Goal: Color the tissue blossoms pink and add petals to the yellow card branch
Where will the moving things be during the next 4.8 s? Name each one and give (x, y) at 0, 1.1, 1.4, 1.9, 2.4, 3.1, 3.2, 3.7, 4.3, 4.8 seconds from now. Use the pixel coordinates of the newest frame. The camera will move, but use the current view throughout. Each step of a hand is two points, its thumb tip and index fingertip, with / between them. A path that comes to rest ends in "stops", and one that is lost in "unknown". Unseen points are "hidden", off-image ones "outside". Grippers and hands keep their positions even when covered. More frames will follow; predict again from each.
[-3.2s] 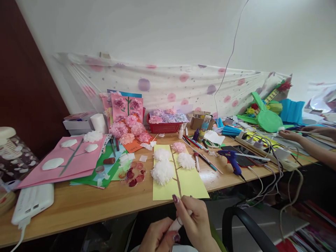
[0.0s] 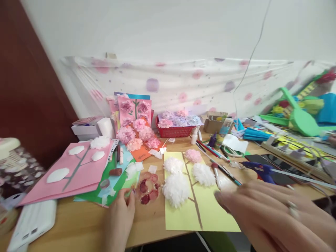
white-handled makeup brush: (217, 176) (220, 176) (220, 174) (218, 173) (217, 173) (218, 174) (218, 174) (218, 173) (218, 165) (193, 204)
left hand: (130, 192)/(131, 192) (133, 187)/(130, 183) (134, 187)/(132, 184) (134, 188)/(132, 185) (132, 188)/(128, 182) (132, 189)/(128, 182) (131, 189)/(129, 182) (133, 189)/(129, 182) (142, 187)/(135, 181) (176, 197)/(183, 206)
right hand: (225, 216)/(219, 203) (228, 184)/(229, 187) (229, 181)/(230, 184) (222, 180)/(227, 187) (219, 180)/(229, 189) (222, 183)/(232, 193) (222, 183)/(232, 193) (224, 182)/(230, 191) (229, 175)/(227, 182) (206, 196)/(211, 217)

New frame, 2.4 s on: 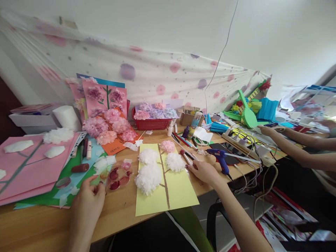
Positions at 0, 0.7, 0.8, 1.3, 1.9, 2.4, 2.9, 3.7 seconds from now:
white-handled makeup brush: (186, 159) (187, 160) (187, 160) (187, 159) (187, 152) (159, 187) (184, 185) (188, 164)
left hand: (101, 182)/(97, 176) (100, 183)/(97, 176) (100, 183)/(97, 176) (102, 183)/(97, 176) (110, 179)/(104, 174) (144, 183)/(152, 191) (153, 195)/(160, 190) (119, 184)/(104, 168)
right hand: (188, 165)/(195, 171) (189, 167)/(196, 174) (189, 167)/(197, 174) (191, 166)/(195, 173) (194, 159)/(193, 166) (171, 178)/(175, 195) (166, 174)/(167, 187) (185, 160)/(182, 159)

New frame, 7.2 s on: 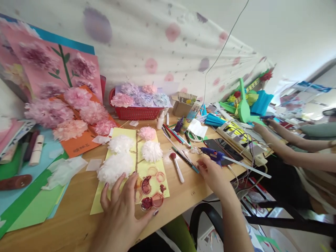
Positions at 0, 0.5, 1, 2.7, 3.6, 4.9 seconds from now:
thin wooden stick: (191, 162) (189, 160) (189, 159) (201, 152) (189, 155) (186, 162)
left hand: (149, 201)/(137, 176) (149, 200)/(138, 177) (149, 199)/(139, 178) (151, 203)/(137, 176) (153, 203)/(142, 179) (160, 215)/(140, 180)
right hand: (202, 166)/(197, 166) (200, 165)/(195, 165) (199, 162)/(194, 167) (199, 150)/(191, 145) (188, 156)/(187, 161) (186, 143)/(184, 139)

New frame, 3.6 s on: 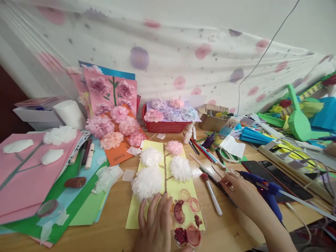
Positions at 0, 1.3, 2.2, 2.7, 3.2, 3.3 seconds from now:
thin blue paintbrush: hidden hidden hidden hidden (210, 156) (215, 186)
thin wooden stick: (223, 179) (227, 191) hidden hidden hidden hidden
left hand: (183, 234)/(172, 200) outside/(171, 203) unknown
right hand: (223, 180)/(221, 186) (226, 168)/(222, 161) (221, 186)/(213, 184) (199, 143)/(199, 150) (219, 171)/(216, 172) (228, 201)/(228, 205)

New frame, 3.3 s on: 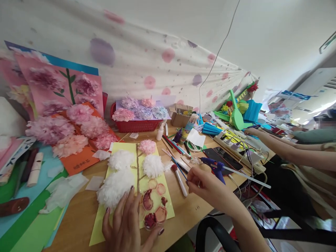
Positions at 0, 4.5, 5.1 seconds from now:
thin blue paintbrush: (181, 172) hidden (180, 212)
small white tissue scrap: hidden (144, 129) (187, 232)
left hand: (155, 215)/(140, 194) (150, 130)/(140, 133) (186, 229)/(194, 212)

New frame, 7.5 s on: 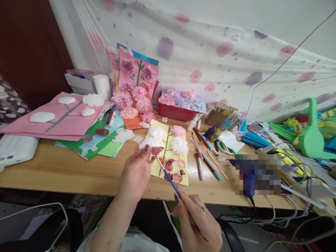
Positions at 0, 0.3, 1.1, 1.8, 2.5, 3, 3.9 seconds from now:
thin blue paintbrush: (174, 186) (192, 187) (180, 169) (184, 161) (161, 176) (160, 181) (191, 197)
small white tissue scrap: (150, 152) (147, 149) (158, 162) (165, 162) (156, 155) (153, 156) (157, 165)
left hand: (153, 148)/(153, 151) (148, 146)/(146, 144) (158, 155)/(157, 156) (160, 168)/(167, 161) (154, 155)/(150, 155) (151, 157)/(146, 150) (153, 164)/(137, 155)
right hand: (179, 201)/(177, 190) (193, 200)/(186, 194) (162, 171)/(158, 171) (177, 167)/(163, 164) (162, 184)/(154, 193) (161, 188)/(156, 195) (187, 196)/(187, 190)

